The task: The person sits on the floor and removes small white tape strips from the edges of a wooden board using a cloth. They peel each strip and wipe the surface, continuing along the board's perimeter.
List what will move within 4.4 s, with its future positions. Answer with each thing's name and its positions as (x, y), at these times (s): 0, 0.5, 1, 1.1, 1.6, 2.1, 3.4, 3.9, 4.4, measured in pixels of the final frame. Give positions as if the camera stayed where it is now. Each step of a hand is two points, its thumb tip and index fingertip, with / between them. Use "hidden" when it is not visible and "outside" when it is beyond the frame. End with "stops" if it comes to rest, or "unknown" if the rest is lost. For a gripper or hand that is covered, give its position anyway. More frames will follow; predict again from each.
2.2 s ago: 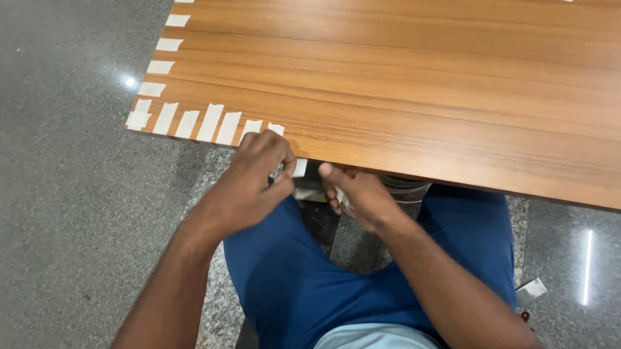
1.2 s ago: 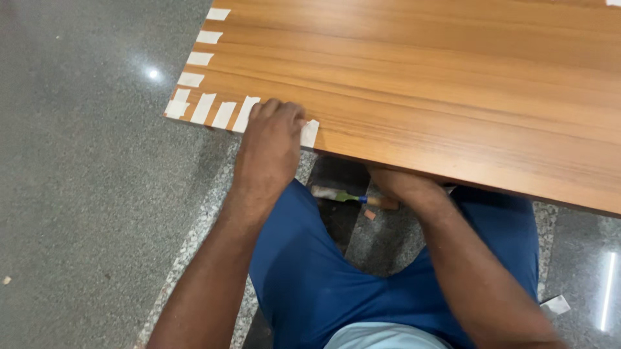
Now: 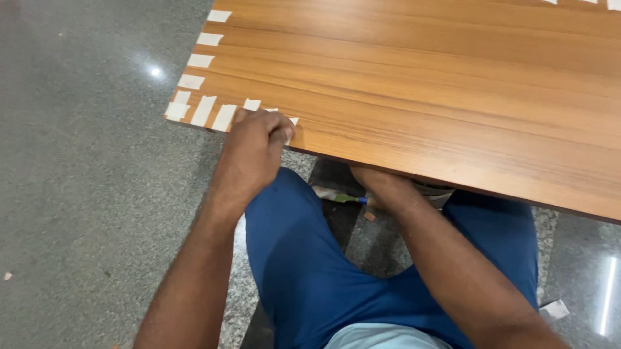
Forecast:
crumpled wad of white tape: hidden hidden (341, 171) (339, 174) (332, 180) (341, 187) (337, 189) (309, 188) (307, 184)
white tape strip: (292, 126) (292, 126) (292, 126) (292, 126) (297, 130) (293, 144) hidden hidden hidden
white tape strip: (272, 111) (272, 111) (272, 111) (272, 111) (272, 111) (272, 111) (272, 111) (280, 125) (261, 165)
left hand: (279, 123)/(281, 124) (284, 116)/(284, 116) (286, 119)/(287, 116) (290, 122)/(289, 117) (289, 127)/(285, 113) (283, 145)/(282, 146) (276, 115)/(271, 113) (282, 122)/(272, 99) (254, 188)/(254, 183)
right hand: (350, 139)/(359, 119) (350, 164)/(352, 153) (337, 180)/(336, 175) (323, 182)/(320, 178) (309, 180)/(299, 174) (316, 154)/(319, 157) (321, 176)/(315, 178) (288, 177)/(277, 168) (290, 143)/(291, 163)

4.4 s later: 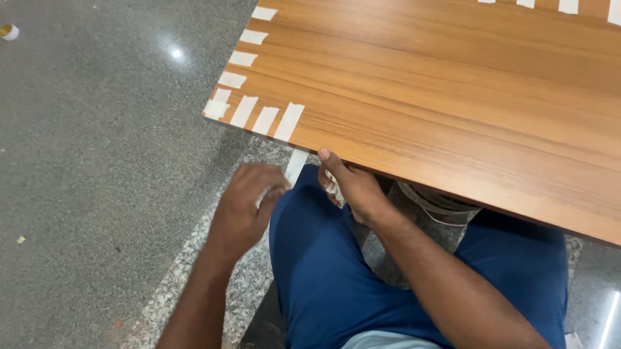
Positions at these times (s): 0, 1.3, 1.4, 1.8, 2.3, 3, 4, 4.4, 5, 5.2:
crumpled wad of white tape: (334, 188) (339, 194) (331, 199) (312, 188) (316, 184) (302, 180) (351, 190) (367, 193) (297, 210) (308, 201)
white tape strip: (289, 122) (308, 120) (300, 131) (286, 170) (291, 171) (279, 167) hidden hidden hidden hidden
white tape strip: (265, 120) (265, 120) (265, 120) (265, 120) (265, 120) (265, 120) (265, 120) (265, 120) (275, 139) (266, 166)
left hand: (283, 187)/(283, 182) (302, 117)/(292, 97) (290, 117)/(282, 117) (271, 188)/(272, 179) (273, 186)/(273, 179) (260, 168)/(267, 151) (284, 111)/(281, 109) (282, 113)/(277, 115) (260, 131)/(257, 130) (256, 157)/(255, 155)
right hand: (322, 146)/(319, 166) (319, 172)/(323, 194) (309, 179)/(304, 190) (297, 158)/(294, 160) (292, 167)/(292, 156) (280, 170)/(281, 177) (386, 156)/(392, 157) (362, 174)/(372, 182) (282, 177)/(275, 168) (297, 149)/(281, 166)

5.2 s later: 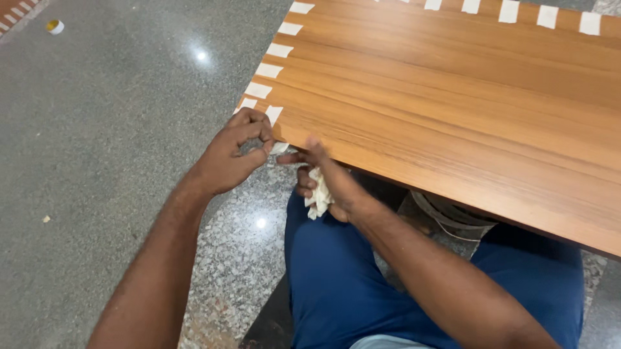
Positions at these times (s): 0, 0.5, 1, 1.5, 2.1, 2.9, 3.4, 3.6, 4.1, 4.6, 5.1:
crumpled wad of white tape: (317, 194) (309, 192) (321, 192) (334, 193) (316, 175) (314, 175) (308, 170) (310, 167) (300, 172) stops
white tape strip: (274, 115) (274, 115) (274, 115) (274, 115) (278, 110) (279, 144) (279, 159) hidden hidden hidden hidden
left hand: (268, 150)/(266, 148) (268, 170)/(267, 165) (275, 104)/(276, 101) (267, 103)/(268, 101) (281, 106)/(280, 105) (280, 147)/(279, 139) (283, 160)/(293, 160) (250, 144)/(253, 142) (256, 127)/(261, 143) (255, 125)/(260, 140) (254, 132)/(259, 137)
right hand: (306, 143)/(291, 160) (286, 156)/(284, 163) (363, 141)/(363, 140) (315, 172)/(314, 185) (309, 135)/(303, 164) (308, 135)/(301, 161) (286, 179)/(289, 168) (285, 160)/(300, 157) (289, 135)/(287, 149) (290, 134)/(282, 152) (289, 133)/(286, 147)

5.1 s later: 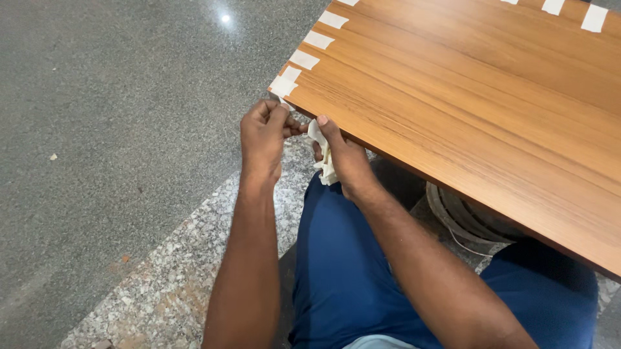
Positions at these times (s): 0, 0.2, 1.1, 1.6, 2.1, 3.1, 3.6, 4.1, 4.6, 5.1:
crumpled wad of white tape: (323, 155) (323, 155) (322, 150) (325, 154) (325, 156) (326, 155) (327, 154) (331, 156) (317, 189) (337, 181)
white tape strip: (289, 77) (287, 81) (292, 72) (293, 74) (294, 78) (290, 119) (290, 127) (270, 99) (310, 140) hidden
left hand: (284, 106)/(288, 112) (269, 113)/(267, 116) (264, 76)/(264, 79) (261, 62)/(272, 69) (285, 70)/(285, 61) (257, 164)/(256, 156) (283, 109)/(290, 109) (250, 80)/(265, 80) (309, 134)/(292, 93) (296, 89)/(290, 88)
right hand: (322, 115)/(314, 129) (321, 117)/(302, 128) (328, 113)/(301, 124) (330, 114)/(303, 127) (329, 119)/(303, 130) (333, 119)/(312, 128) (330, 116)/(309, 128) (335, 117)/(308, 130) (310, 148)/(294, 166) (329, 138)/(313, 158)

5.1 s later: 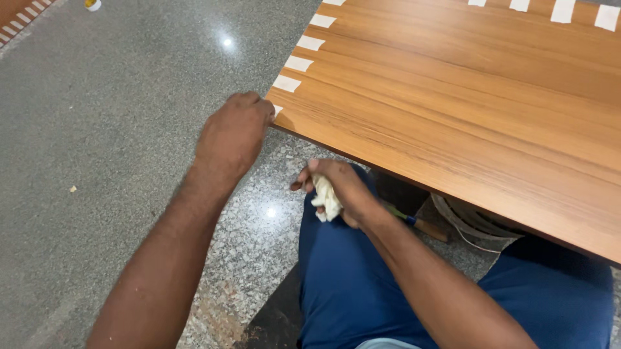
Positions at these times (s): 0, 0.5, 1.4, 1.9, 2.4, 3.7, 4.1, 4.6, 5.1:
crumpled wad of white tape: (325, 198) (321, 180) (318, 182) (320, 181) (327, 198) (384, 59) stops
white tape strip: (277, 111) (280, 111) (254, 105) (253, 115) (297, 171) hidden hidden hidden hidden
white tape strip: (286, 83) (286, 83) (286, 83) (286, 83) (286, 83) (292, 91) (287, 86) (280, 80) (269, 80)
left hand: (270, 120)/(266, 120) (266, 116)/(266, 109) (228, 96)/(234, 93) (255, 117)/(263, 119) (299, 168)/(290, 155) (278, 89)/(280, 85) (281, 91)/(282, 85) (273, 78)/(270, 74) (261, 69)/(255, 74)
right hand: (310, 159)/(300, 180) (317, 138)/(314, 153) (311, 141)/(306, 150) (312, 140)/(308, 146) (306, 190)/(304, 188) (340, 88)/(348, 85) (340, 89)/(348, 88) (340, 96)/(344, 91) (343, 94)/(347, 90)

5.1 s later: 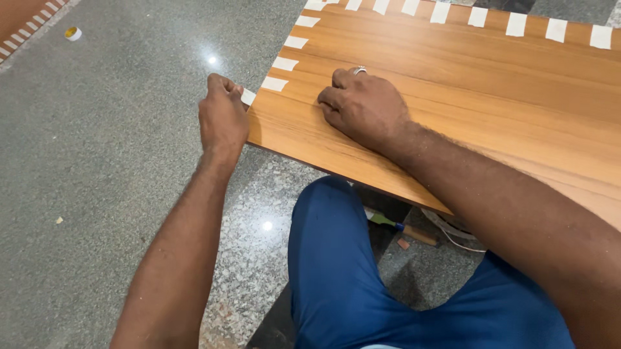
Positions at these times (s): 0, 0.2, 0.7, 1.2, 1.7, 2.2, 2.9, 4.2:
wooden board: (446, 116) (446, 116) (446, 116) (446, 116) (446, 116) (548, 104) outside outside
crumpled wad of white tape: (360, 71) (358, 72) (351, 72) (341, 77) (346, 88) outside outside outside
white tape strip: (247, 97) (243, 98) (229, 114) (211, 136) hidden hidden hidden hidden
left hand: (238, 87)/(232, 92) (234, 89)/(230, 92) (265, 134)/(276, 124) (214, 139)/(201, 137) (244, 133)/(239, 120) (263, 161)/(249, 146) (415, 169)/(453, 128) outside
right hand: (323, 106)/(326, 101) (320, 108)/(325, 103) (316, 111)/(322, 105) (307, 151)/(293, 93) (323, 88)/(346, 88) outside outside outside

